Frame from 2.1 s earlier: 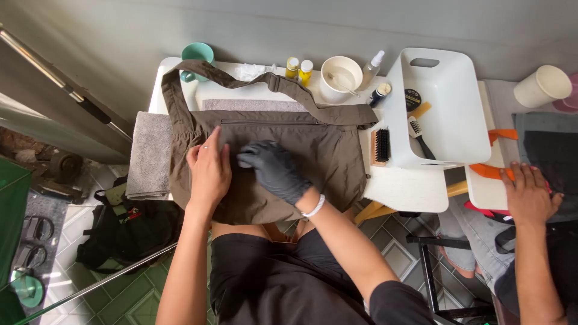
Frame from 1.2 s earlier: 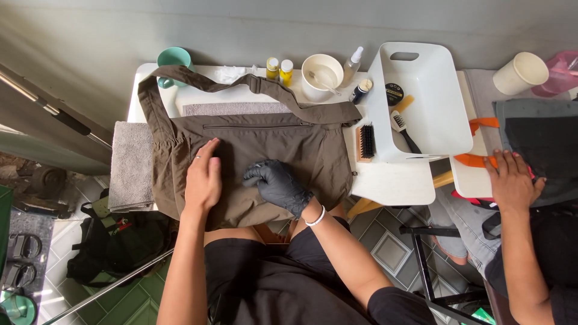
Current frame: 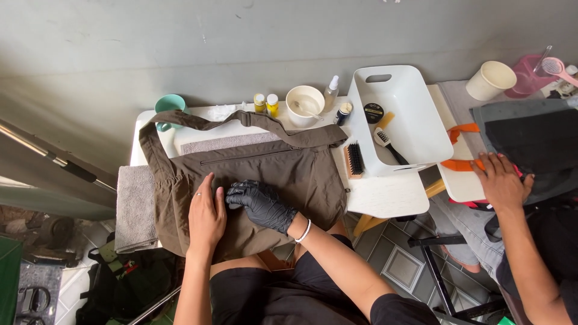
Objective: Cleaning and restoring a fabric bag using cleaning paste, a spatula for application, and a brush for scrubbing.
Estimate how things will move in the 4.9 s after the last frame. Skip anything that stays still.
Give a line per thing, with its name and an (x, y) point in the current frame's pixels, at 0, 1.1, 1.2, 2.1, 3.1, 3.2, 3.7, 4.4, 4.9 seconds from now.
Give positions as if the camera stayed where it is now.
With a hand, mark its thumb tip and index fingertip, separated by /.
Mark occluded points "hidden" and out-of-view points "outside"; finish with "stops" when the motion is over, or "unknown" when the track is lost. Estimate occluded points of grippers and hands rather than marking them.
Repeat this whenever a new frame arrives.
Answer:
round black sponge pad: (237, 195) (242, 193) (245, 191) (265, 202) hidden hidden hidden (356, 162) (356, 162)
left hand: (219, 191)/(212, 175) (224, 187)/(218, 177) (221, 185)/(216, 175) (228, 183)/(218, 173) (257, 196)/(224, 171) (256, 196)/(224, 172) (249, 191)/(224, 171) (244, 189)/(223, 172) (274, 194)/(260, 173)
right hand: (241, 198)/(224, 202) (240, 202)/(236, 210) (245, 201)/(241, 208) (259, 208)/(258, 213) (346, 163)/(351, 144) (346, 161)/(349, 142) (318, 134)/(315, 118) (312, 109)/(318, 103) (319, 120)/(323, 104)

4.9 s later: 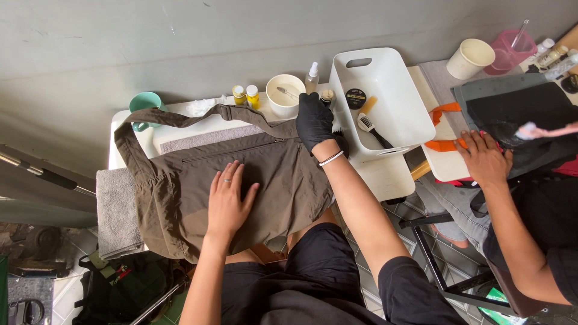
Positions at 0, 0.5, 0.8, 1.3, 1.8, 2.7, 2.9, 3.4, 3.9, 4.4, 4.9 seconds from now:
clear plastic toothbrush: (294, 97) (296, 100) (295, 97) (233, 160) (203, 188) (191, 215) (195, 198) (248, 145) (292, 101) (305, 104) (237, 159)
left hand: (258, 186)/(242, 166) (236, 187)/(218, 166) (205, 192)/(188, 177) (170, 203)/(162, 193) (161, 208)/(151, 207) (162, 228)/(158, 228) (163, 232)/(162, 228) (172, 234)/(161, 223) (173, 230)/(162, 220) (171, 227)/(158, 222) (162, 228)/(158, 226)
right hand: (301, 107)/(303, 91) (299, 106)/(299, 103) (298, 103)/(298, 102) (252, 169)/(246, 165) (225, 192)/(214, 188) (213, 212)/(200, 209) (215, 199)/(203, 195) (265, 143)/(256, 133) (290, 109)/(298, 94) (309, 100)/(315, 95) (253, 167)/(250, 166)

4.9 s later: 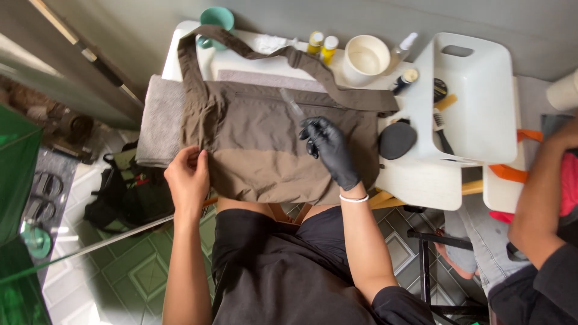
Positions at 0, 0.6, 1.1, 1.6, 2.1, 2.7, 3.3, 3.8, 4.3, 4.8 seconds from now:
clear plastic toothbrush: (296, 110) (237, 153) (235, 160) (234, 160) (244, 147) (246, 151) (251, 156) (239, 150) (239, 146) (249, 156)
left hand: (203, 153)/(199, 149) (203, 160)/(194, 149) (207, 168)/(203, 155) (203, 167)/(203, 155) (202, 168)/(204, 150) (208, 167)/(203, 149) (221, 172)/(202, 149) (204, 155)/(197, 147) (199, 155)/(199, 149) (198, 158)/(204, 156)
right hand: (309, 124)/(305, 123) (256, 159)/(243, 153) (253, 162)/(240, 158) (254, 164)/(239, 158) (263, 153)/(250, 147) (264, 157)/(253, 151) (267, 159)/(256, 156) (257, 157)/(245, 151) (257, 151)/(244, 145) (265, 159)/(258, 159)

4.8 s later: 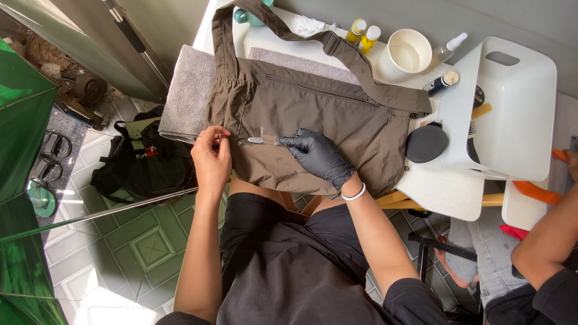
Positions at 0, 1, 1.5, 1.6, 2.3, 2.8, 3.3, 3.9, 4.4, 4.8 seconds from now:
clear plastic toothbrush: (274, 142) (285, 144) (291, 135) (288, 144) (279, 145) (272, 134) (266, 129) (279, 138) (300, 134) (299, 137)
left hand: (222, 137)/(228, 136) (227, 138)/(231, 130) (224, 138)/(233, 125) (224, 138)/(233, 125) (227, 128)/(234, 117) stops
right hand: (290, 146)/(282, 145) (302, 149)/(291, 144) (307, 141)/(296, 135) (305, 150)/(294, 145) (298, 149)/(287, 144) (288, 143)/(279, 137) (280, 135)/(275, 135) (295, 147)/(287, 141) (313, 138)/(306, 136) (315, 142)/(307, 138)

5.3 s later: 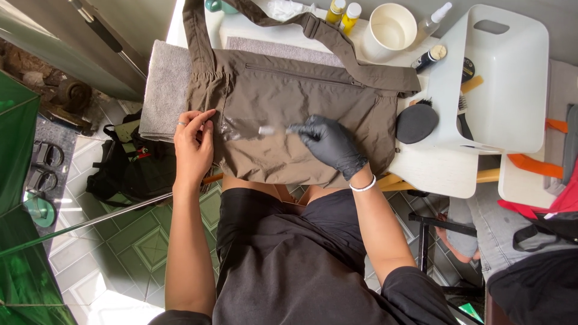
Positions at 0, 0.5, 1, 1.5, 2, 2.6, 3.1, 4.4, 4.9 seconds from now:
clear plastic toothbrush: (285, 130) (284, 137) (290, 131) (281, 123) (255, 137) (244, 125) (247, 126) (295, 124) (293, 138)
right hand: (302, 139)/(296, 135) (300, 141)/(291, 139) (307, 136)/(298, 132) (296, 126)/(286, 122) (268, 138)/(259, 136) (262, 129)/(251, 125) (267, 131)/(255, 127) (310, 132)/(302, 129) (308, 141)/(300, 140)

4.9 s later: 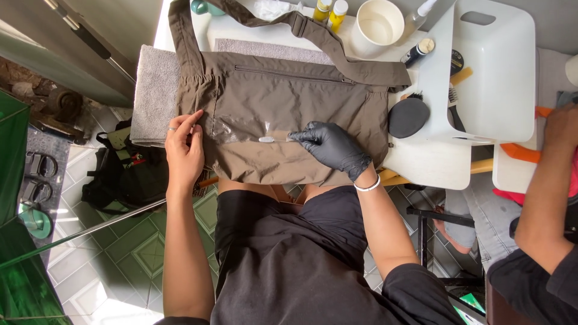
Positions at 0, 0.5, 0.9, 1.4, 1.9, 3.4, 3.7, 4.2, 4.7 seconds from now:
clear plastic toothbrush: (285, 138) (292, 127) (294, 126) (292, 132) (286, 128) (285, 151) (282, 138) stops
left hand: (197, 128)/(202, 111) (196, 129)/(202, 111) (196, 128)/(202, 111) (197, 129)/(203, 111) (197, 129)/(202, 112) (259, 148)/(241, 106) (269, 156)/(262, 108) (271, 155)/(267, 112) (270, 155)/(270, 112)
right hand: (301, 140)/(293, 139) (308, 133)/(298, 130) (309, 129)/(301, 129) (305, 133)/(298, 132) (300, 132)/(293, 130) (298, 170)/(286, 150) (298, 156)/(286, 138) (301, 159)/(288, 140) (296, 161)/(286, 143)

